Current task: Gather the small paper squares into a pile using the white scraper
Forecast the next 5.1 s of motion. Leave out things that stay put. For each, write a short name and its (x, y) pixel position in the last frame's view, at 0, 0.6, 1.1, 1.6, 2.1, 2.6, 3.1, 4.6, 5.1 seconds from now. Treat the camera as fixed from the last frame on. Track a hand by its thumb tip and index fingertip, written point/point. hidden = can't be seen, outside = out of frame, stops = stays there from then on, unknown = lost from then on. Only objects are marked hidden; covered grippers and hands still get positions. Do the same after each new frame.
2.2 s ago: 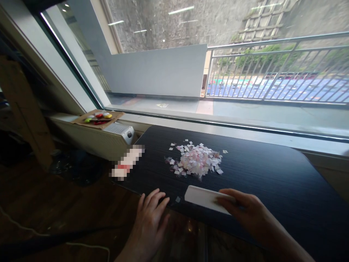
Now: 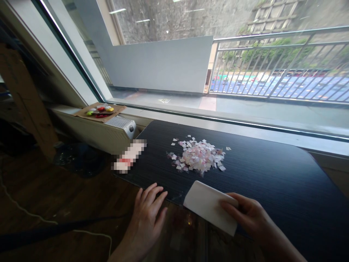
white scraper: (210, 207) (211, 195) (205, 202) (209, 211) (196, 228) (197, 216) (197, 232) (224, 214) (231, 213)
left hand: (160, 205)/(168, 194) (160, 206)/(168, 194) (159, 206)/(167, 195) (161, 206)/(168, 194) (158, 207)/(163, 194) (150, 216)/(159, 188) (150, 217)/(160, 191) (172, 198)/(176, 202) (160, 222)/(172, 221)
right hand: (221, 201)/(217, 206) (218, 194)/(214, 195) (214, 198)/(211, 204) (222, 220)/(213, 217) (214, 239)/(201, 231) (213, 231)/(201, 223) (215, 242)/(200, 240) (243, 233)/(232, 222) (252, 232)/(241, 220)

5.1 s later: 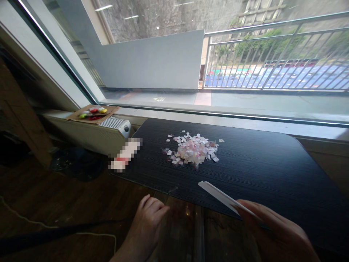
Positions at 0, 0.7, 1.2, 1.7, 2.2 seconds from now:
white scraper: (224, 199) (223, 179) (213, 175) (226, 190) (243, 197)
pale yellow paper square: (206, 188) (206, 188) (206, 188) (230, 206) hidden
pale yellow paper square: (203, 185) (202, 187) (207, 198) (212, 208) (222, 213)
left hand: (159, 214)/(171, 213) (164, 206)/(170, 199) (161, 202)/(165, 194) stops
right hand: (242, 213)/(233, 205) (233, 182)/(231, 183) (220, 170)/(218, 169) (232, 180)/(227, 178) (249, 188)/(244, 186)

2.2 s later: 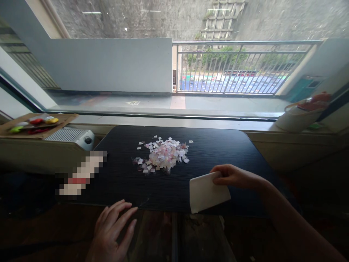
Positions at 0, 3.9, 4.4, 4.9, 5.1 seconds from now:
white scraper: (209, 192) (222, 193) (218, 196) (223, 197) (223, 199)
pale yellow paper square: hidden (189, 190) (189, 190) (195, 200) (194, 200)
right hand: (213, 182)/(211, 181) (227, 189)/(220, 187) (225, 193)/(219, 193) (227, 196)/(222, 196) (231, 197)/(225, 196)

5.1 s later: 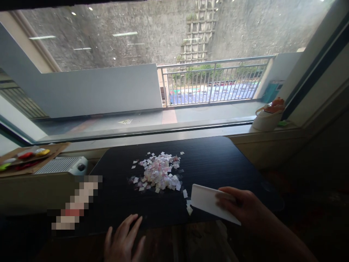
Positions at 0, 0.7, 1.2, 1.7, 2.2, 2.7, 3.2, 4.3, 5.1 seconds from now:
white scraper: (214, 203) (213, 204) (212, 201) (211, 204) (213, 204) (214, 206) (212, 197) (196, 216) (203, 207)
pale yellow paper square: (189, 209) (189, 214) (193, 218) (193, 218) (192, 219) (190, 225) hidden hidden hidden
right hand: (219, 200)/(216, 200) (218, 201)/(216, 202) (217, 197)/(217, 199) (216, 199)/(216, 201) (218, 199)/(217, 201) (220, 201)/(219, 202) (216, 193)/(214, 194) (199, 216)/(199, 212) (211, 203)/(210, 199)

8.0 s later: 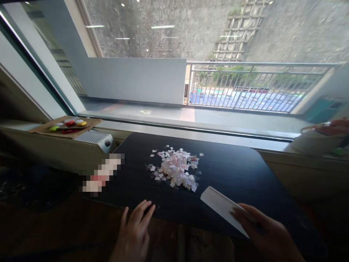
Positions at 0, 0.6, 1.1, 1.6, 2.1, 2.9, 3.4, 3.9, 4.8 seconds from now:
white scraper: (225, 210) (233, 207) (234, 205) (229, 212) (225, 213) (225, 217) (227, 219) (229, 220) (235, 221)
pale paper square: hidden (209, 200) (208, 209) (210, 225) hidden hidden hidden hidden hidden
white paper square: hidden (189, 209) (189, 209) (189, 209) (189, 209) (192, 209) (194, 207) (194, 207) (205, 211)
left hand: (137, 230)/(156, 207) (138, 225)/(153, 206) (138, 225)/(152, 206) (139, 224)/(152, 206) (140, 225)/(153, 207) (158, 221)/(171, 206) (179, 225)/(192, 214) (188, 226)/(197, 213) (178, 226)/(187, 214)
right hand: (235, 211)/(232, 205) (241, 210)/(237, 207) (243, 205)/(239, 204) (237, 208)/(235, 210) (234, 212)/(229, 210) (232, 216)/(229, 216) (235, 216)/(230, 215) (238, 218)/(233, 216) (242, 218)/(237, 216)

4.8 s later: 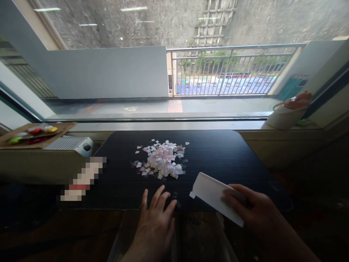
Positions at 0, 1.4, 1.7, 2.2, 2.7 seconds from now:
white scraper: (218, 198) (214, 191) (202, 186) (210, 188) (214, 197)
white paper square: (193, 195) (182, 201) (182, 201) (191, 206) hidden
left hand: (169, 214)/(177, 202) (140, 227)/(147, 209) stops
right hand: (223, 194)/(220, 193) (220, 186)/(219, 188) (208, 182)/(207, 182) (215, 183)/(215, 185) (219, 190)/(218, 192)

